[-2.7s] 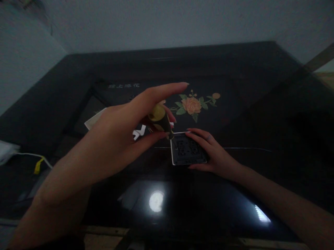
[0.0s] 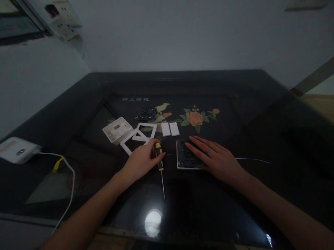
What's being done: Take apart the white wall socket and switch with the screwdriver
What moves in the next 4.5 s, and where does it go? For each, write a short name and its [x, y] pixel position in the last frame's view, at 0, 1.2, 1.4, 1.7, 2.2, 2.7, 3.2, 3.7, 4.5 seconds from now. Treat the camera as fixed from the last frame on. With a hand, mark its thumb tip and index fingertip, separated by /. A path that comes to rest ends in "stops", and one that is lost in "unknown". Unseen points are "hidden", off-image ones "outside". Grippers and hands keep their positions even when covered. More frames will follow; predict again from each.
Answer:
yellow and black screwdriver: [161, 167] [158, 157] stops
dark grey switch module: [190, 154] [187, 164] [187, 164] [186, 164] [189, 163] [195, 163] [196, 170] [178, 162] [182, 168]
small metal screw: hidden hidden hidden [176, 162] [176, 160] [159, 126] hidden hidden hidden
left hand: [164, 153]/[161, 145] [176, 163]/[173, 157] [177, 167]/[177, 160] [174, 163]/[176, 163] [172, 160]/[175, 162] [157, 126]/[158, 127] [184, 160]/[185, 146] [184, 164]/[175, 150] [186, 172]/[184, 157]
right hand: [193, 162]/[187, 145] [197, 170]/[184, 159] [197, 170]/[184, 160] [196, 171]/[183, 162] [196, 171]/[185, 163] [201, 170]/[189, 161] [203, 178]/[191, 171] [200, 184]/[198, 148] [201, 176]/[193, 164]

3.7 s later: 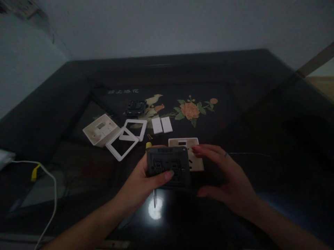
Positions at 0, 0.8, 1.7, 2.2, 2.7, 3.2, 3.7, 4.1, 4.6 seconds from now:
dark grey switch module: [169, 167] [173, 176] [177, 184] [181, 196] [180, 193] [167, 173] [141, 139] [106, 163] [125, 166]
small metal screw: hidden hidden hidden [174, 129] [148, 116] hidden hidden hidden hidden
left hand: [175, 172]/[166, 152] [177, 181]/[176, 160] [187, 192]/[184, 171] [187, 206]/[188, 178] [186, 207]/[188, 177] [173, 182]/[171, 147] [142, 140]/[137, 123] [106, 154]/[100, 139] [124, 159]/[121, 145]
right hand: [194, 196]/[192, 151] [195, 186]/[186, 170] unknown

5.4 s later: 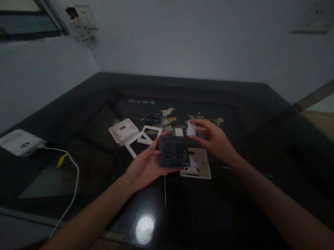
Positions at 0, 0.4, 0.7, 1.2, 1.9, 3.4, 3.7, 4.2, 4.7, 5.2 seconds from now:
dark grey switch module: [174, 151] [186, 170] [179, 174] [178, 174] [185, 175] [173, 165] [174, 159] [177, 166] [180, 169] [181, 171]
white rocker cover: [191, 129] [201, 169] [188, 176] [188, 176] [186, 177] [165, 163] [167, 158] [173, 162] [181, 167] [182, 169]
white rocker cover: [179, 132] [179, 132] [179, 132] [179, 132] [179, 132] [179, 132] [179, 134] [189, 167] [193, 166] [190, 169]
left hand: [164, 153]/[167, 133] [177, 172]/[182, 147] [181, 185]/[183, 151] [184, 187]/[182, 152] [183, 181]/[190, 158] [176, 162]/[172, 147] [174, 159]/[172, 146] [180, 171]/[172, 142] [183, 181]/[182, 145] [183, 180]/[182, 148]
right hand: [189, 137]/[187, 124] [199, 187]/[203, 150] [186, 193]/[190, 155] [186, 192]/[190, 157] [184, 190]/[185, 162] [183, 141]/[178, 130] [180, 139]/[175, 130] [192, 182]/[191, 152] [197, 182]/[195, 153] [193, 183]/[189, 156]

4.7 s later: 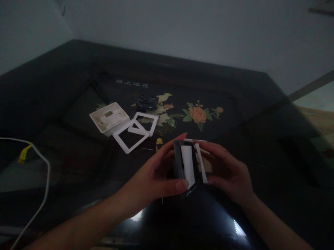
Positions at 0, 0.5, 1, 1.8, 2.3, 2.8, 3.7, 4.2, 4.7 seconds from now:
dark grey switch module: [185, 167] [185, 169] [186, 171] [187, 173] [188, 173] [191, 178] [134, 135] [139, 140] [143, 145]
white mounting box: [201, 157] [201, 157] [201, 157] [201, 157] [201, 157] [201, 157] [195, 156] [180, 131] [175, 128]
white rocker cover: [188, 165] [187, 166] [180, 170] [181, 173] [182, 173] [186, 182] [128, 133] [133, 139] [137, 142]
white rocker cover: [201, 163] [196, 166] [203, 169] [208, 171] [208, 171] [218, 179] [143, 137] [146, 144] [148, 145]
left hand: [192, 185]/[186, 136] [192, 184]/[186, 140] [191, 182]/[186, 145] [190, 182]/[186, 149] [191, 183]/[187, 151] [194, 191]/[196, 159] [140, 129]/[135, 115] [143, 137]/[141, 120] [143, 142]/[143, 129]
right hand: [202, 180]/[203, 147] [197, 180]/[195, 150] [195, 177]/[188, 158] [190, 181]/[192, 161] [190, 179]/[192, 167] [197, 173]/[203, 156] [196, 172]/[189, 147] [180, 143]/[177, 124] [161, 165]/[156, 167]

